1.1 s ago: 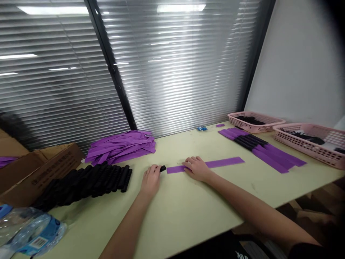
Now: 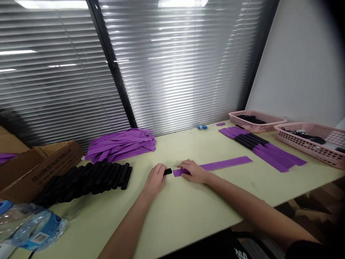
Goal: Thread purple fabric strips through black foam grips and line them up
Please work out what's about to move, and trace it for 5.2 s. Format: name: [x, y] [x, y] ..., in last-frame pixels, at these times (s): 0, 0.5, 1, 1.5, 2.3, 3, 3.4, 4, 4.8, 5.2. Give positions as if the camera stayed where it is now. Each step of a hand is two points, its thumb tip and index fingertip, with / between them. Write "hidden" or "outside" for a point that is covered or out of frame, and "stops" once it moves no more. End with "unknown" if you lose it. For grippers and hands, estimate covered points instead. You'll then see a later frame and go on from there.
purple fabric strip: [215, 166] [215, 166] [209, 170] [206, 172] [206, 172] [206, 171] [207, 170] stops
left hand: [163, 174]/[168, 170] [170, 178]/[169, 171] [172, 176]/[171, 169] [172, 178]/[170, 169] [173, 180]/[171, 172] [173, 180]/[171, 172] [174, 181]/[171, 175] [174, 178]/[174, 171] [174, 178]/[172, 174] [172, 175]/[170, 172]
right hand: [183, 175]/[177, 169] [184, 173]/[182, 169] [179, 168]/[175, 169] [179, 178]/[174, 169] [179, 181]/[173, 176] [178, 180]/[171, 177] [178, 181]/[171, 180] [179, 178]/[176, 175] [177, 177]/[175, 177] [178, 175]/[175, 170]

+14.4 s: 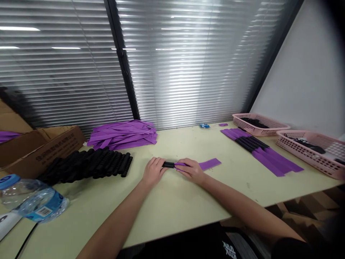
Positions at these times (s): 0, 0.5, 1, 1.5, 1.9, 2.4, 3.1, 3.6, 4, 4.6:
purple fabric strip: [201, 166] [200, 167] [202, 163] [200, 164] [200, 160] [201, 160] [202, 161] [191, 155] [189, 153] [180, 162]
black foam grip: [167, 165] [168, 166] [169, 160] [171, 167] [177, 160] [177, 161] [175, 160] [179, 156] [184, 154] [175, 163]
left hand: [168, 166]/[166, 163] [168, 168]/[167, 164] [165, 164]/[166, 160] [171, 168]/[172, 164] [168, 166]/[168, 162] [167, 164]/[170, 163] [163, 162]/[166, 162] [157, 158]/[160, 158] [155, 157]/[157, 156] [169, 168]/[169, 163]
right hand: [179, 171]/[175, 168] [177, 171]/[175, 170] [181, 162]/[178, 160] [175, 169]/[173, 161] [180, 164]/[179, 160] [180, 163]/[179, 160] [177, 163]/[179, 160] [182, 158]/[183, 156] [188, 156]/[188, 154] [180, 163]/[180, 161]

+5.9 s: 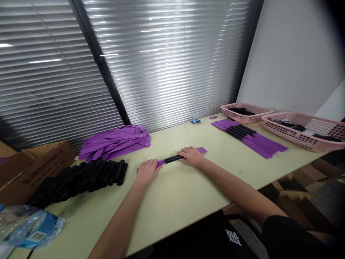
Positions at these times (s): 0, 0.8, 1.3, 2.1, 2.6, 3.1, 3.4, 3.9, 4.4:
purple fabric strip: [172, 159] [176, 157] [176, 156] [180, 152] stops
black foam grip: [173, 159] [177, 156] [175, 156] [180, 152] stops
left hand: [161, 166]/[157, 165] [152, 165]/[154, 163] [150, 161]/[150, 158] [151, 158]/[150, 161] [149, 158]/[149, 161] [148, 158]/[149, 161] [147, 156]/[148, 161] [146, 156]/[147, 160] unknown
right hand: [178, 159]/[179, 155] [195, 148]/[195, 147] [205, 150]/[203, 147] [206, 139]/[210, 135] [195, 145]/[192, 139] [179, 157]/[176, 154] stops

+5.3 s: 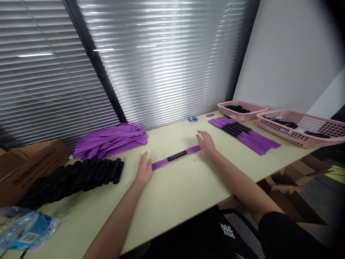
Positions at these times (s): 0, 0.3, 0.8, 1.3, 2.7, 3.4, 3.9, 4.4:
purple fabric strip: [176, 156] [176, 157] [176, 157] [176, 156] [171, 162] [170, 161] [170, 161] [194, 144]
black foam grip: [177, 155] [176, 157] [178, 156] [178, 155] [172, 161] [172, 161] [172, 161] [194, 144]
left hand: [151, 159]/[148, 151] [153, 161]/[145, 151] [153, 164]/[147, 152] [130, 156]/[128, 153] [161, 165]/[162, 163] [126, 156]/[136, 156] stops
right hand: [197, 135]/[196, 131] [178, 159]/[175, 154] [179, 159]/[177, 155] [219, 124]/[212, 127] [180, 159]/[178, 154] [186, 150]/[183, 147] [178, 162]/[177, 158] [201, 146]/[201, 144]

